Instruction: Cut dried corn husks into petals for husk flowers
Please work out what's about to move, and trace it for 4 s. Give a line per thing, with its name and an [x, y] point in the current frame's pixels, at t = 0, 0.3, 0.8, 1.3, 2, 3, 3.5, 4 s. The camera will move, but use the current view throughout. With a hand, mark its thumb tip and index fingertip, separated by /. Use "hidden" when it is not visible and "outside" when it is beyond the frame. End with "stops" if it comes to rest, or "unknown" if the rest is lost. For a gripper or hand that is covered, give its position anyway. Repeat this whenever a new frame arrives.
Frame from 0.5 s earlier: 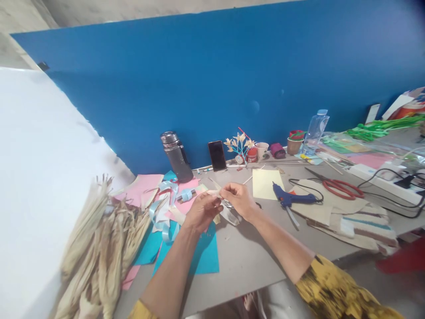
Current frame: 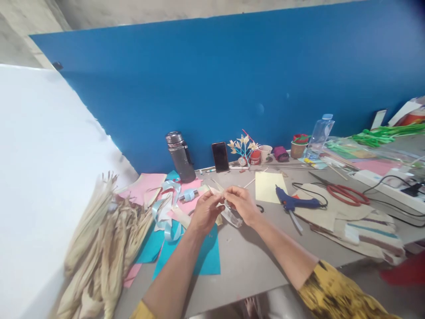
small corn husk petal piece: [217, 192] [222, 192] [225, 189] [228, 192] [227, 193] [226, 194] [226, 188] [220, 188]
right hand: [224, 194]/[225, 199] [226, 194]/[225, 191] [225, 194]/[228, 187] [222, 197]/[227, 192] [224, 198]/[226, 195] [231, 188]/[235, 186] [225, 191]/[229, 193] [238, 190]/[239, 195]

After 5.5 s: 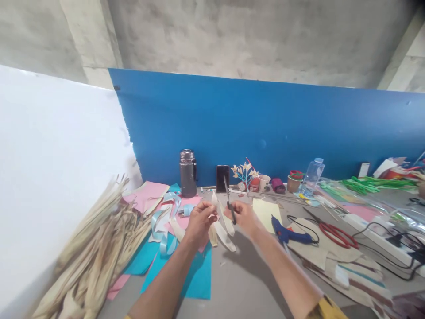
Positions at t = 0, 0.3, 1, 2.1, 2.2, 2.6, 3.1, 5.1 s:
small corn husk petal piece: [214, 199] [214, 200] [216, 202] [216, 204] [216, 204] [215, 205] [222, 205] [216, 208]
black-handled scissors: [230, 205] [222, 215] [225, 217] [225, 218] [225, 218] [225, 217] [236, 212] [228, 217]
left hand: [216, 207]/[212, 210] [216, 206]/[212, 209] [217, 210]/[213, 212] [215, 213]/[212, 213] [214, 213]/[212, 213] [215, 212]/[212, 213] [224, 211]/[219, 213] [217, 209]/[213, 212]
right hand: [225, 212]/[230, 216] [223, 217]/[218, 226] [223, 219]/[223, 232] [222, 221]/[223, 234] [222, 221]/[224, 234] [222, 220]/[225, 234] [225, 215]/[226, 210] [226, 217]/[222, 228]

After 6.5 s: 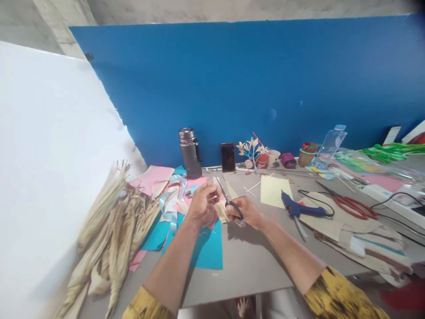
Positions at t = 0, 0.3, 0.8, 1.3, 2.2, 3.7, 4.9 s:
right hand: [225, 210]/[231, 221] [224, 211]/[233, 221] [225, 208]/[234, 218] [226, 209]/[231, 220] [225, 209]/[233, 219] [227, 201]/[227, 212] [220, 215]/[231, 223]

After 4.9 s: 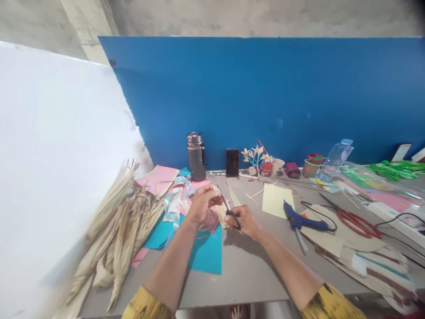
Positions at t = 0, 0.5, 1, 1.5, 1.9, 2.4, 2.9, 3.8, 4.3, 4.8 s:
small corn husk petal piece: [216, 190] [215, 191] [214, 191] [227, 197] [231, 200] [229, 194] [233, 199] [247, 216] [248, 212] [248, 212]
black-handled scissors: [229, 211] [229, 210] [229, 212] [244, 196] [246, 197] [245, 198] [250, 207] [263, 205] [265, 207] [265, 209]
left hand: [219, 194]/[216, 196] [219, 199]/[217, 200] [219, 200]/[217, 200] [230, 204]/[225, 206] [230, 196]/[229, 206] [233, 199]/[227, 201] [239, 205]/[234, 204] [248, 211]/[239, 211] [245, 207]/[246, 211] [246, 206]/[240, 208]
right hand: [222, 220]/[232, 229] [225, 216]/[231, 230] [222, 219]/[233, 231] [231, 204]/[233, 201] [234, 204]/[237, 201] [236, 198]/[238, 203] [244, 215]/[251, 220] [250, 210]/[251, 209] [255, 216]/[253, 211] [261, 210]/[255, 217]

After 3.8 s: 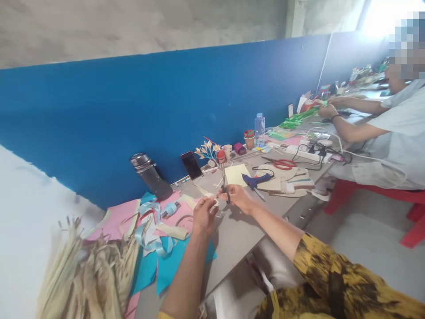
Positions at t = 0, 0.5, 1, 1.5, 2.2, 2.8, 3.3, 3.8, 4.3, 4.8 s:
small corn husk petal piece: [216, 202] [216, 198] [215, 199] [209, 194] [210, 194] [221, 200] [220, 197] [212, 201] [223, 202] [223, 194]
black-handled scissors: [225, 187] [226, 184] [227, 184] [216, 197] [220, 196] [226, 205] [225, 203] [232, 197] [228, 187] [228, 187]
left hand: [215, 197]/[210, 203] [211, 196]/[214, 198] [211, 194]/[209, 200] [208, 194]/[206, 199] [210, 195]/[207, 199] [221, 200]/[220, 203] [219, 198]/[216, 202] [211, 197]/[207, 199] [225, 205]/[222, 209] [224, 199]/[223, 200]
right hand: [217, 196]/[220, 195] [221, 198]/[220, 196] [223, 191]/[223, 199] [213, 210]/[221, 220] [218, 205]/[220, 219] [221, 219]/[232, 218] [223, 211]/[226, 214] [238, 204]/[238, 202] [223, 201]/[229, 208] [227, 193]/[227, 198]

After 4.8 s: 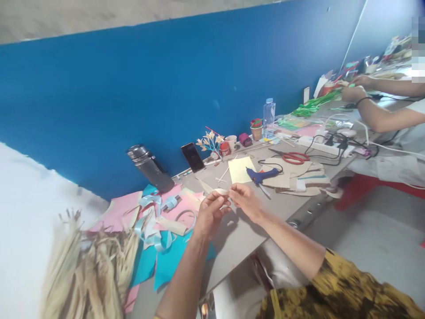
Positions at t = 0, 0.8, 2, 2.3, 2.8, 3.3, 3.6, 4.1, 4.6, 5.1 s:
small corn husk petal piece: [222, 192] [221, 197] [210, 177] [209, 179] hidden hidden hidden hidden hidden hidden
long pale corn husk strip: [213, 207] [213, 207] [213, 207] [213, 207] [213, 207] [204, 205] [204, 204] [204, 202] [205, 205] [207, 208]
left hand: [223, 199]/[222, 198] [224, 200]/[223, 203] [201, 198]/[201, 201] [202, 201]/[202, 204] [199, 195]/[198, 198] [194, 194]/[196, 198] [193, 193]/[194, 197] [186, 190]/[189, 197] [197, 194]/[198, 198] [199, 195]/[200, 199]
right hand: [227, 191]/[228, 196] [225, 201]/[228, 203] [215, 178]/[214, 181] [214, 179]/[213, 182] [215, 176]/[215, 180] [202, 191]/[203, 193] [201, 191]/[203, 193] [201, 189]/[202, 192] [200, 192]/[201, 194] [202, 193]/[202, 196]

